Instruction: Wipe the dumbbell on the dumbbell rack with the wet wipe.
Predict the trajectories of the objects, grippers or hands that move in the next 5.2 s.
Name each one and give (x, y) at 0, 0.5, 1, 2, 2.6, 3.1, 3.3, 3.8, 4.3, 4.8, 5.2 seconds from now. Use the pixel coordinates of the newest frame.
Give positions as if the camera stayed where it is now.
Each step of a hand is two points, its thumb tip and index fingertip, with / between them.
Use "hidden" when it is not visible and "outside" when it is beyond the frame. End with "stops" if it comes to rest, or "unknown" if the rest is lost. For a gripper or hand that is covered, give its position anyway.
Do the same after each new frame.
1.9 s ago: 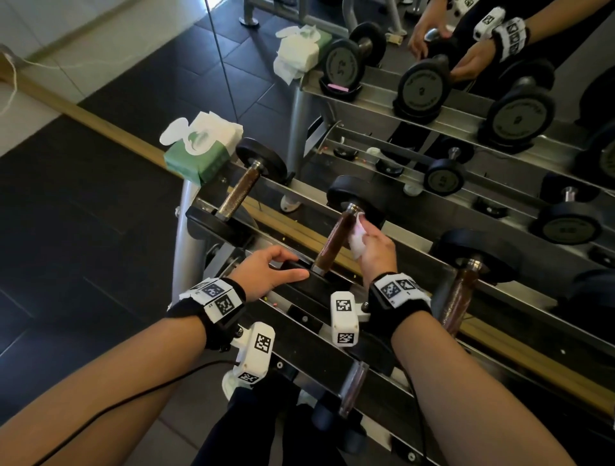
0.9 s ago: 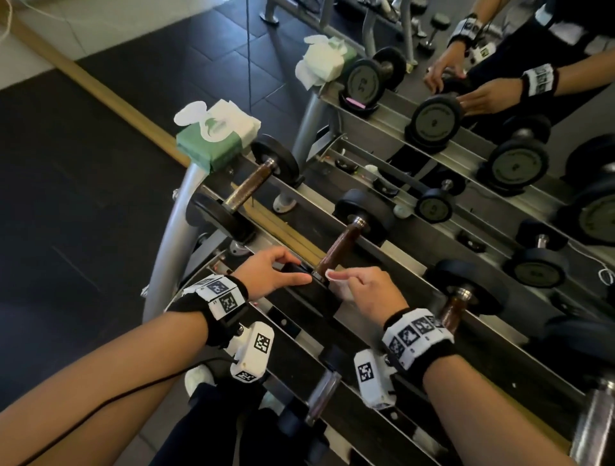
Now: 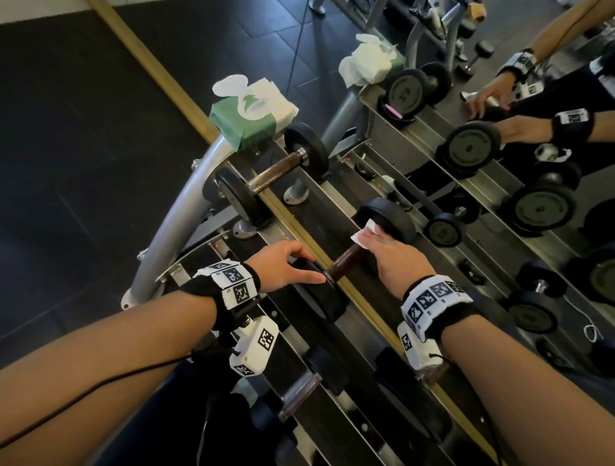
white wet wipe with pink stain: (364, 234) (356, 240) (335, 256) (344, 252) (340, 251) (326, 264) (331, 263) (345, 248) (332, 266) (326, 264) (363, 241)
left hand: (323, 278)/(315, 264) (322, 279)/(316, 264) (320, 279)/(316, 260) (317, 278)/(315, 261) (320, 280)/(317, 262) (320, 281)/(319, 264) (320, 280)/(318, 263) (317, 279)/(318, 261) (315, 280)/(317, 262) (317, 279)/(317, 261) (324, 262)/(318, 230)
right hand: (379, 258)/(353, 236) (369, 264)/(350, 243) (355, 289)/(325, 263) (362, 274)/(336, 248) (361, 263)/(339, 246) (350, 273)/(321, 255) (359, 271)/(330, 257) (366, 265)/(339, 249) (352, 286)/(329, 264) (361, 296)/(319, 260) (373, 232)/(357, 226)

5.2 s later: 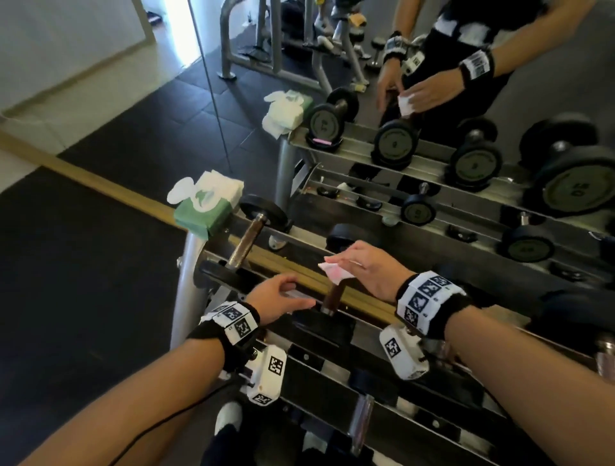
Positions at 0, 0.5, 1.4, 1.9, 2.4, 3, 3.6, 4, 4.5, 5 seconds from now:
white wet wipe with pink stain: (335, 272) (322, 254) (321, 273) (326, 277) (315, 290) (316, 293) (319, 292) (321, 293) (321, 292) (333, 272)
left hand: (314, 302)/(300, 275) (303, 266)/(306, 256) (319, 265)/(321, 268) (324, 268)/(331, 257) (315, 281)/(329, 272) (312, 289)/(330, 279) (308, 295)/(329, 281) (312, 299)/(335, 286) (314, 300)/(334, 284) (328, 269)/(344, 251)
right hand: (339, 262)/(326, 261) (328, 254)/(332, 247) (339, 286)/(348, 276) (335, 318)/(337, 311) (339, 320)/(335, 317) stops

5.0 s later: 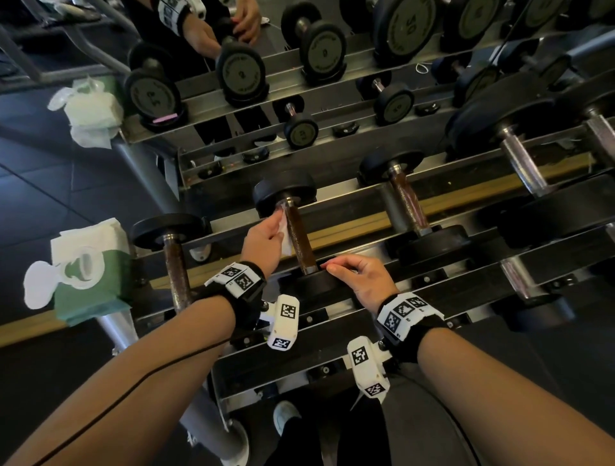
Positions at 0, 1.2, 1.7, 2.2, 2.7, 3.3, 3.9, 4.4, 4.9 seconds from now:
white wet wipe with pink stain: (284, 233) (275, 249) (293, 255) (284, 239) (284, 242) (283, 234) (289, 255) (288, 248) (376, 210)
left hand: (279, 233)/(279, 207) (265, 248)/(272, 222) (281, 271)/(304, 247) (280, 246)/(281, 219) (278, 246)/(278, 219) (280, 247)/(280, 217) (287, 259)/(291, 237) (274, 260)/(283, 225) (367, 219)/(366, 192)
right hand: (328, 270)/(323, 266) (329, 280)/(326, 260) (330, 280)/(328, 265) (329, 279)/(327, 266) (330, 279)/(329, 265) (330, 280)/(329, 267) (329, 280)/(328, 267) (348, 264)/(340, 252) (456, 230)/(454, 215)

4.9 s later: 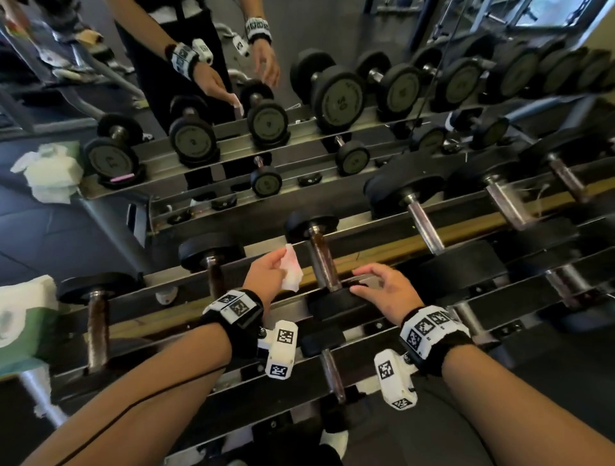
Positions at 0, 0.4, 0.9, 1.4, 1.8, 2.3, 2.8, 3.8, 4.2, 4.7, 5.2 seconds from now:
white wet wipe with pink stain: (290, 269) (308, 252) (319, 281) (316, 259) (307, 254) (327, 274) (317, 235) (336, 259) (336, 270) (341, 248) (340, 268)
left hand: (280, 278)/(283, 252) (305, 252)/(310, 232) (312, 284)/(327, 264) (316, 269)/(327, 248) (303, 256)/(317, 239) (315, 292)/(337, 273) (314, 237)/(330, 212) (313, 267)/(348, 263) (311, 273)/(343, 263) (336, 233)/(347, 222) (331, 275)/(352, 264)
right hand: (352, 291)/(353, 276) (353, 296)/(357, 280) (354, 295)/(358, 281) (354, 296)/(358, 281) (356, 296)/(360, 281) (357, 294)/(361, 279) stops

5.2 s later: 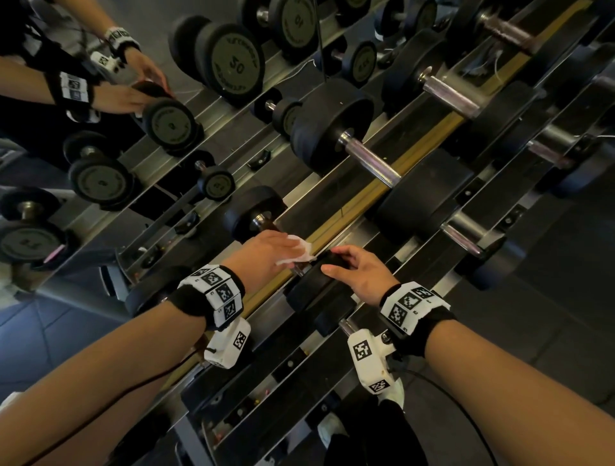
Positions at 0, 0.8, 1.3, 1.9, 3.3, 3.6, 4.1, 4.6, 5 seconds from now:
white wet wipe with pink stain: (297, 251) (269, 237) (288, 265) (296, 263) (266, 245) (276, 274) (278, 271) (270, 256) (267, 263)
left hand: (290, 263)/(308, 240) (263, 247)/(275, 225) (277, 280)/(298, 257) (299, 287)/(307, 272) (264, 247)/(260, 225) (271, 262)/(281, 257) (278, 272)/(288, 253) (266, 254)/(269, 236) (263, 263)/(262, 244)
right hand: (322, 271)/(330, 250) (321, 269)/(329, 250) (321, 269)/(328, 249) (321, 269)/(329, 249) (309, 280)/(328, 247) stops

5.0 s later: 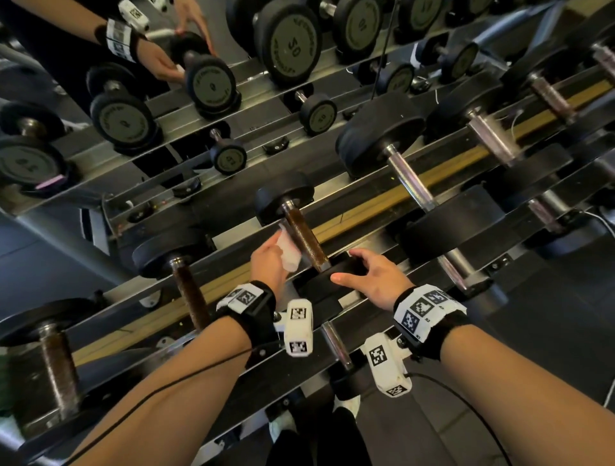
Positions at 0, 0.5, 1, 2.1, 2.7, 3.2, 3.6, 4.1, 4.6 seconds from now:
white wet wipe with pink stain: (288, 250) (294, 247) (296, 247) (299, 245) (320, 220) (323, 213) (330, 227) (324, 243) (313, 223)
left hand: (285, 248)/(289, 230) (293, 240)/(298, 221) (298, 236)/(308, 229) (286, 248)/(289, 222) (309, 227)/(295, 204) (328, 232)/(293, 212) (314, 285)/(291, 268) (323, 292)/(312, 271) (322, 292)/(312, 272)
right hand: (332, 277)/(348, 250) (333, 277)/(348, 249) (332, 276)/(348, 249) (332, 278)/(348, 250) (327, 209)/(333, 212) (331, 209)/(330, 189) (325, 222)/(318, 215) (322, 241)/(300, 231) (309, 219)/(296, 211)

